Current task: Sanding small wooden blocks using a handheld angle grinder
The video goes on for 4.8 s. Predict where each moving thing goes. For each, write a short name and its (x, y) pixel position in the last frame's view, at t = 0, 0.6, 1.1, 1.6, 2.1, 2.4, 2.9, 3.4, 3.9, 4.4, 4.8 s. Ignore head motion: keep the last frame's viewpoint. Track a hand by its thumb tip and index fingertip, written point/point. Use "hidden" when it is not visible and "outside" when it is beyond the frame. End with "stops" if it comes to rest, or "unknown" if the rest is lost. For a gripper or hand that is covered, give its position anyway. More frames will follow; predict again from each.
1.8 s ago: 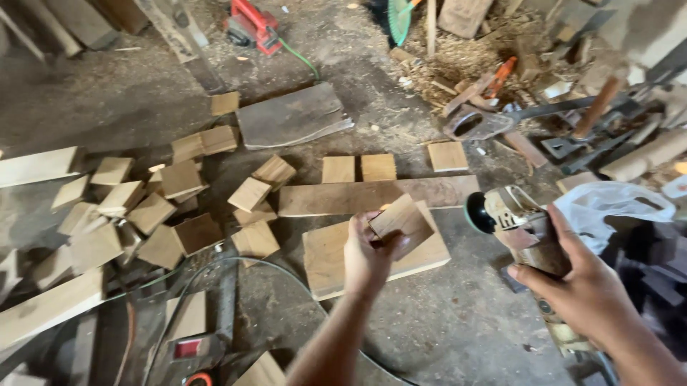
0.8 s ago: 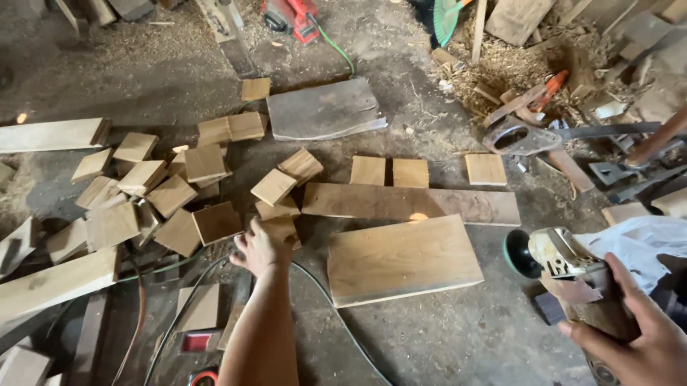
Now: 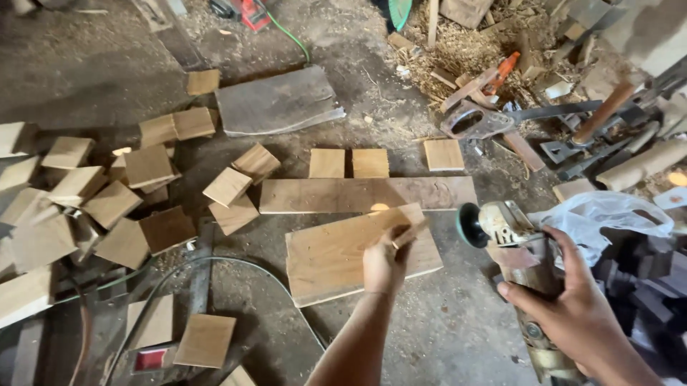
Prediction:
angle grinder: (520, 257) (452, 242) (450, 235) (441, 237) (438, 236) (449, 231) (449, 231) (435, 238) (465, 223) (443, 238) (482, 218)
small square wooden block: (408, 235) (401, 242) (403, 240) (399, 243) (399, 243) (403, 242) (403, 240) (400, 247) (410, 239) (404, 246) (412, 238)
left hand: (412, 240)/(406, 228) (407, 245)/(402, 234) (409, 246)/(403, 233) (406, 248)/(402, 235) (406, 249)/(404, 237) (409, 248)/(403, 234) (407, 249)/(405, 233) (408, 250)/(407, 243) (410, 249)/(409, 234) stops
right hand: (504, 295)/(535, 231) (457, 289)/(467, 213) (460, 280)/(464, 205) (453, 281)/(455, 204) (451, 280)/(450, 203) (457, 276)/(460, 201) (458, 275)/(463, 199) (446, 280)/(449, 204) (468, 264)/(477, 191) (453, 280)/(457, 203) (477, 258)/(490, 185)

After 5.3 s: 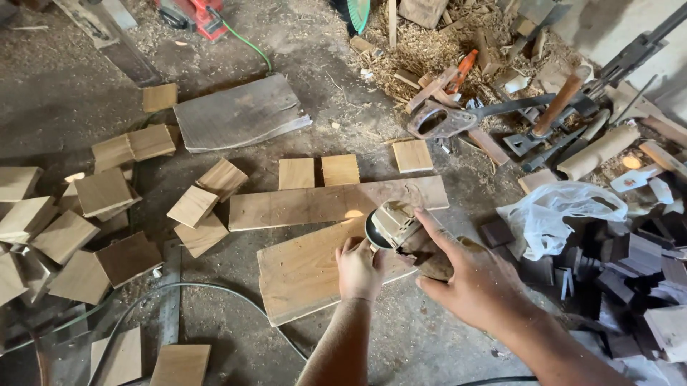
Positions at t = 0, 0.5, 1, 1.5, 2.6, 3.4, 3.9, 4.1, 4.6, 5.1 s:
angle grinder: (410, 238) (412, 236) (474, 223) (478, 221) (416, 240) (414, 240) (447, 221) (448, 219) (410, 243) (455, 218)
small square wooden block: (375, 248) (375, 246) (387, 233) (397, 232) (379, 246) (378, 246) (390, 236) (392, 236) (378, 253) (394, 234)
left hand: (382, 251)/(380, 243) (383, 249)/(380, 241) (393, 247)/(380, 223) (388, 248)/(378, 235) (383, 251)/(379, 239) stops
right hand: (426, 284)/(419, 208) (424, 276)/(423, 202) (470, 262)/(485, 193) (472, 269)/(496, 194) (427, 286)/(427, 211) (425, 283)/(425, 210) (446, 261)/(457, 189) (448, 263)/(460, 190) (425, 288)/(423, 212) (453, 259)/(463, 186)

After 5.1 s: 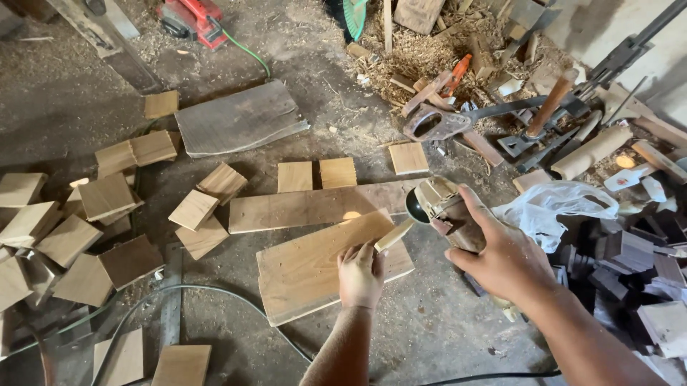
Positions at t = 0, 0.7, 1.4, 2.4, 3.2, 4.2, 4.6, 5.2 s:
angle grinder: (452, 217) (438, 227) (489, 235) (413, 244) (414, 242) (436, 226) (417, 236) (438, 225)
small square wooden block: (393, 235) (389, 240) (403, 231) (380, 254) (379, 253) (388, 243) (381, 247) (388, 242)
left hand: (384, 253)/(379, 241) (385, 253)/(380, 242) (405, 236)/(408, 227) (386, 257)/(384, 245) (383, 258)/(380, 243) (388, 252)/(382, 239) stops
right hand: (450, 256)/(459, 185) (447, 264)/(446, 193) (483, 278)/(509, 207) (426, 291)/(423, 219) (427, 284)/(422, 210) (438, 267)/(443, 196) (426, 276)/(423, 204) (446, 265)/(446, 193)

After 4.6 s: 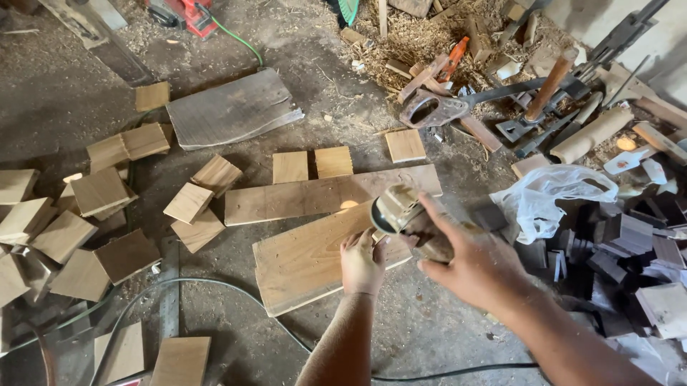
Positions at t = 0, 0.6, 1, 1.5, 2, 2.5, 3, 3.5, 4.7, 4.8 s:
angle grinder: (414, 223) (436, 212) (414, 226) (440, 214) (482, 217) (463, 215) (418, 222) (400, 226) (391, 233) (395, 230)
small square wooden block: (379, 236) (386, 230) (377, 237) (385, 231) (390, 225) (378, 219) (368, 234) (363, 238) stops
left hand: (386, 240)/(377, 227) (388, 240)/(378, 227) (383, 242)/(377, 229) (388, 241)/(378, 229) (393, 237)/(379, 205) (379, 232)/(365, 224) (376, 242)/(365, 229) (373, 243)/(366, 231) (369, 247)/(368, 234) (369, 247)/(367, 233)
right hand: (424, 264)/(420, 191) (444, 251)/(443, 179) (427, 264)/(423, 192) (445, 250)/(446, 177) (472, 257)/(488, 187) (456, 258)/(470, 187) (422, 266)/(425, 194) (409, 269)/(406, 199) (406, 274)/(399, 202) (408, 270)/(406, 197)

